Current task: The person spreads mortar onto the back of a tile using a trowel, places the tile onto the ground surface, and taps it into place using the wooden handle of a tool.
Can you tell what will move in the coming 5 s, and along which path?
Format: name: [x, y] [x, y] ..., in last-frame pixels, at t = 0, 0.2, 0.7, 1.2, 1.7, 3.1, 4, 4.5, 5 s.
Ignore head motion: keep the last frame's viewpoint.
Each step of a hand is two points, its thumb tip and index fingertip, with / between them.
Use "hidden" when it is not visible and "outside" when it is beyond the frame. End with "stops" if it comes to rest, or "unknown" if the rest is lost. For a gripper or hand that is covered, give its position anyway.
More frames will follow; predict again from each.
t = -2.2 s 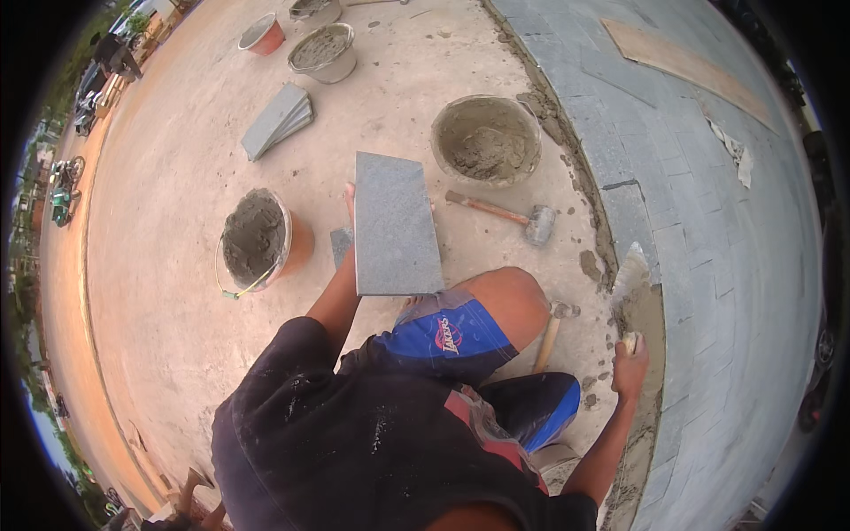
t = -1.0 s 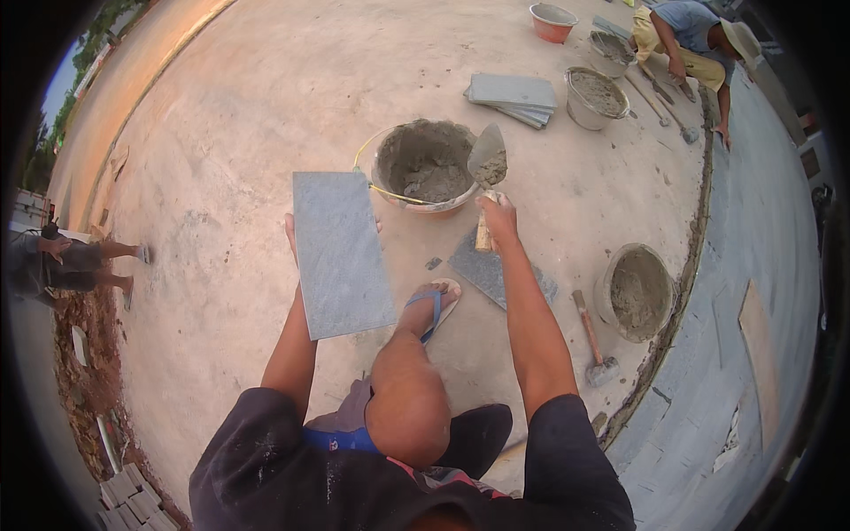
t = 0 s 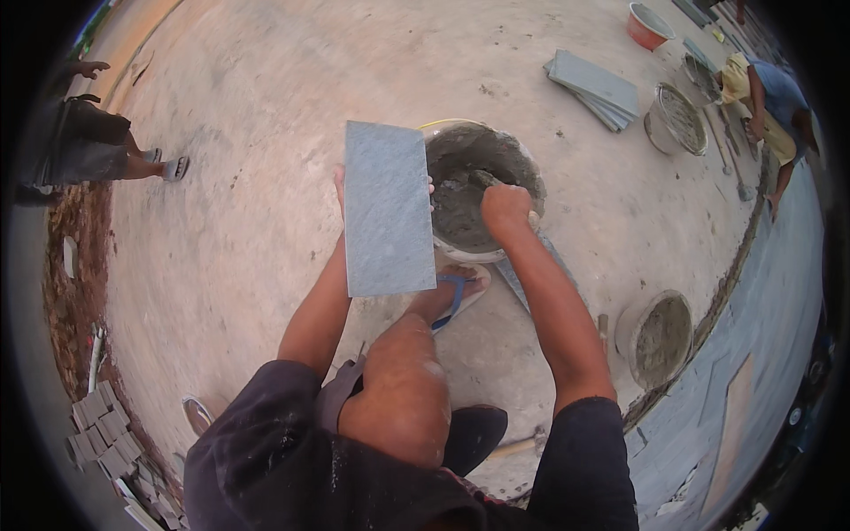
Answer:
gray rectangular stone tile: [388, 210] [389, 209] [387, 209] [395, 205] [423, 216] [448, 178] [455, 189] [458, 201] [456, 200]
steel trowel with wooden handle: [489, 186] [479, 202] [473, 218] [500, 193] [486, 213] [473, 247] [498, 181] [503, 152] [543, 152]
left hand: [336, 166]/[414, 159] [337, 167]/[412, 160] [338, 169]/[408, 159] [340, 164]/[398, 151] [379, 162]/[441, 155] [399, 129]/[449, 119] [417, 138]/[469, 132] [427, 143]/[479, 137] [417, 147]/[470, 140]
right hand: [492, 207]/[496, 208] [480, 228]/[482, 228] [497, 232]/[503, 234] [525, 252]/[531, 229] [529, 273]/[537, 246] [519, 275]/[513, 285] [538, 225]/[546, 208] [540, 195]/[546, 182] [569, 202]/[574, 198]

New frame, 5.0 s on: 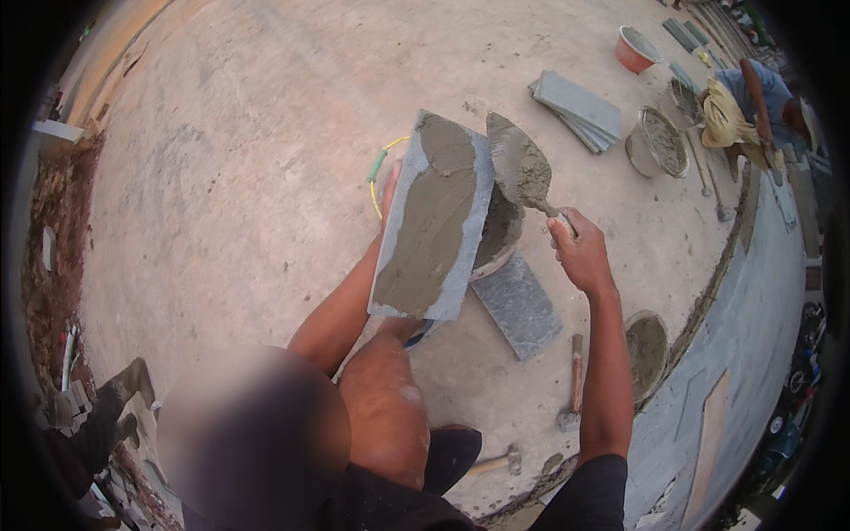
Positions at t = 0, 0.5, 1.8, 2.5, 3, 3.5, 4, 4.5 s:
gray rectangular stone tile: [433, 218] [432, 218] [426, 206] [431, 189] [424, 182] [429, 189] [427, 190] [385, 164]
steel trowel with wooden handle: [525, 173] [533, 184] [470, 302] [455, 300] [436, 308] [442, 211] [433, 230] [505, 285]
left hand: [397, 161]/[451, 157] [396, 160]/[448, 159] [381, 151]/[436, 150] [379, 142]/[428, 132] [369, 143]/[418, 128] [382, 153]/[426, 140] [388, 151]/[427, 141] [332, 128]/[360, 110]
right hand: [548, 224]/[553, 220] [557, 229]/[557, 233] [511, 327]/[522, 342] [484, 336]/[486, 348] [465, 349]/[469, 353] [471, 242]/[464, 260] [454, 258]/[454, 276] [519, 323]/[517, 336]

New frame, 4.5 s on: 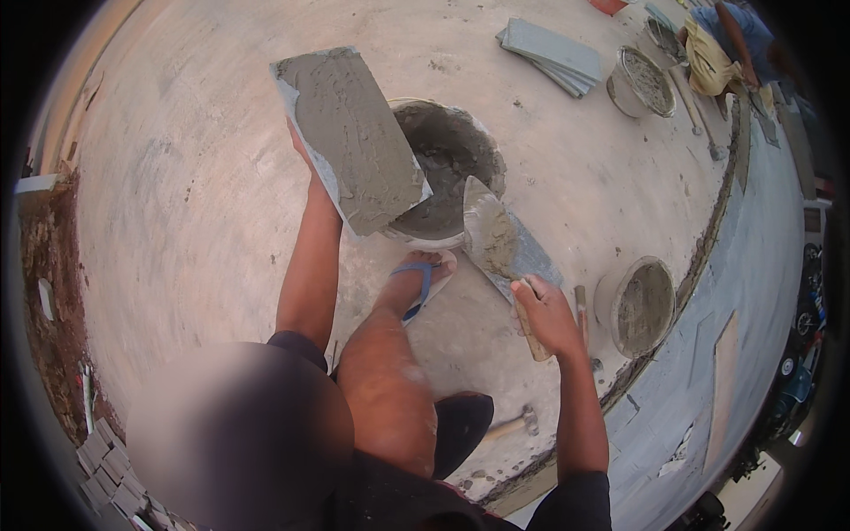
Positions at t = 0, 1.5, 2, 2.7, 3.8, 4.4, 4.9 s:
gray rectangular stone tile: [351, 138] [689, 482] [560, 526] [534, 489] stops
left hand: [289, 112]/[316, 88] [730, 415]/[692, 408] [571, 497]/[565, 489] [533, 468]/[530, 465] [536, 466]/[532, 463] [519, 485]/[545, 485] [514, 477]/[548, 479]
right hand: [514, 285]/[515, 297] [641, 517]/[642, 529] outside [496, 510]/[495, 507] [498, 501]/[492, 497] stops

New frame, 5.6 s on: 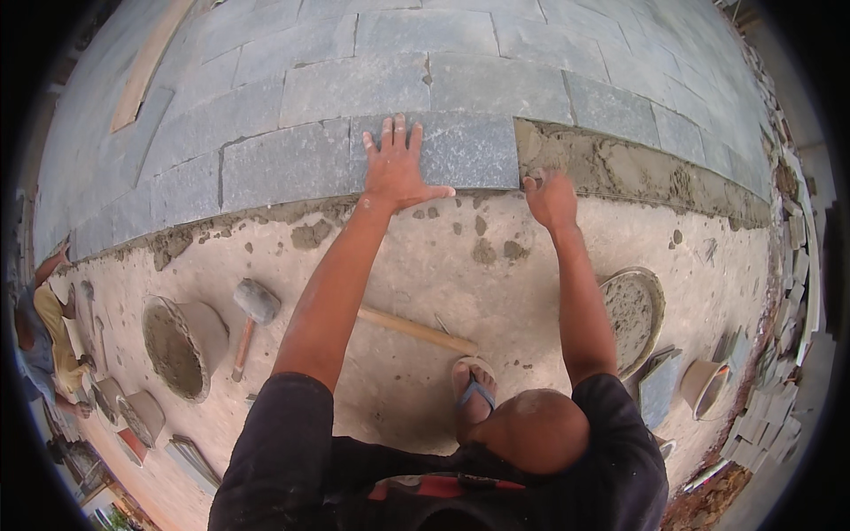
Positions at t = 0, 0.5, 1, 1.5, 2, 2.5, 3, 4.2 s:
metal hammer with light wooden handle: [405, 327] [405, 327] [405, 327] [405, 327] [405, 323] [430, 290] [438, 172] [597, 152]
right hand: [528, 178]/[540, 176] [532, 197]/[539, 186] [538, 188]/[543, 175] [532, 198]/[537, 183] [439, 341]/[438, 316] [465, 300]/[456, 288] [450, 286]/[483, 231] [603, 213]/[612, 191]

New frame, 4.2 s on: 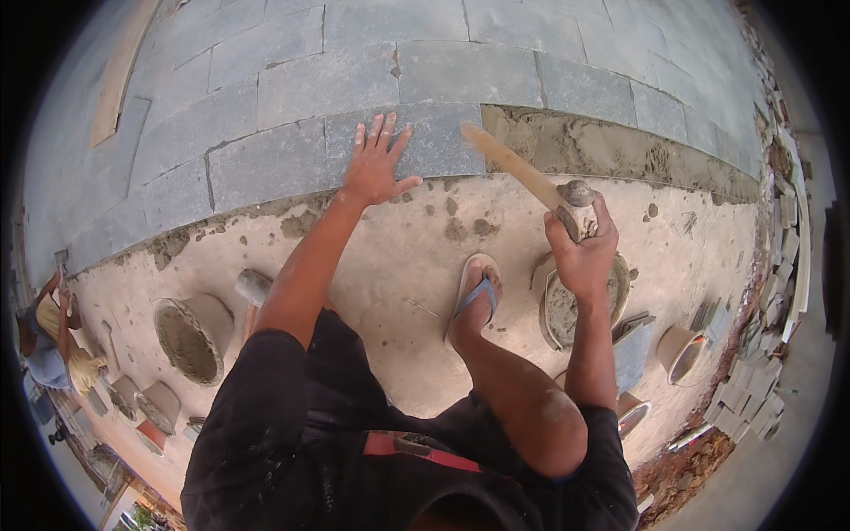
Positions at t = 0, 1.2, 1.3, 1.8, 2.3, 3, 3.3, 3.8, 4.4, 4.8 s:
metal hammer with light wooden handle: [531, 179] [515, 175] [514, 175] [503, 176] [490, 172] [482, 146] [462, 148] [462, 150] [302, 151] [314, 143]
right hand: [550, 215]/[562, 192] [541, 206]/[551, 184] [541, 206]/[551, 184] [539, 214]/[550, 194] [528, 212]/[537, 187] [521, 171]/[531, 150] [516, 176]/[525, 154] [521, 171]/[530, 147] [349, 165]/[359, 127] [364, 157]/[375, 121]

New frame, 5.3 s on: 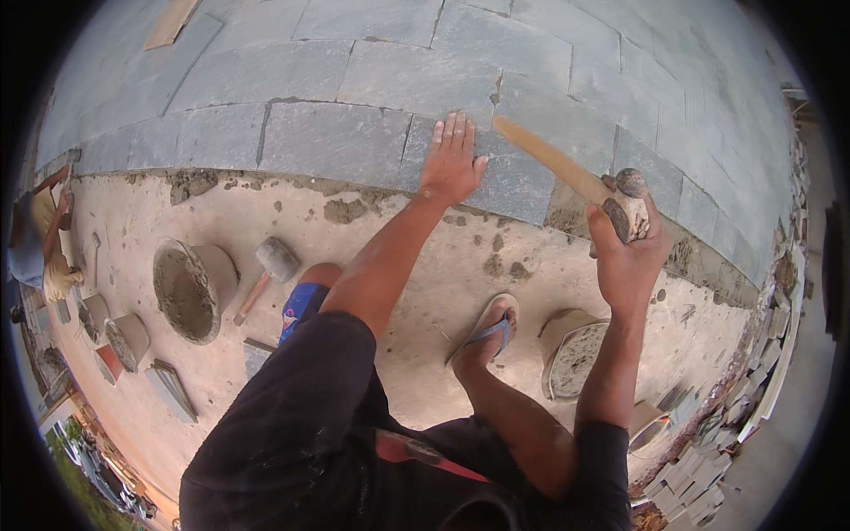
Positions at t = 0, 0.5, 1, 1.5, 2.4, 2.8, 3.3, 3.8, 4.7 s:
metal hammer with light wooden handle: [574, 174] [587, 199] [592, 226] [590, 216] [459, 190] [459, 184] [463, 163] [555, 161] [586, 211]
right hand: [590, 207]/[600, 192] [599, 228]/[611, 214] [606, 255]/[617, 240] [602, 241]/[615, 224] [476, 233]/[489, 199] [474, 210]/[489, 179] [474, 197]/[490, 170] [564, 197]/[580, 179] [592, 256]/[604, 245]

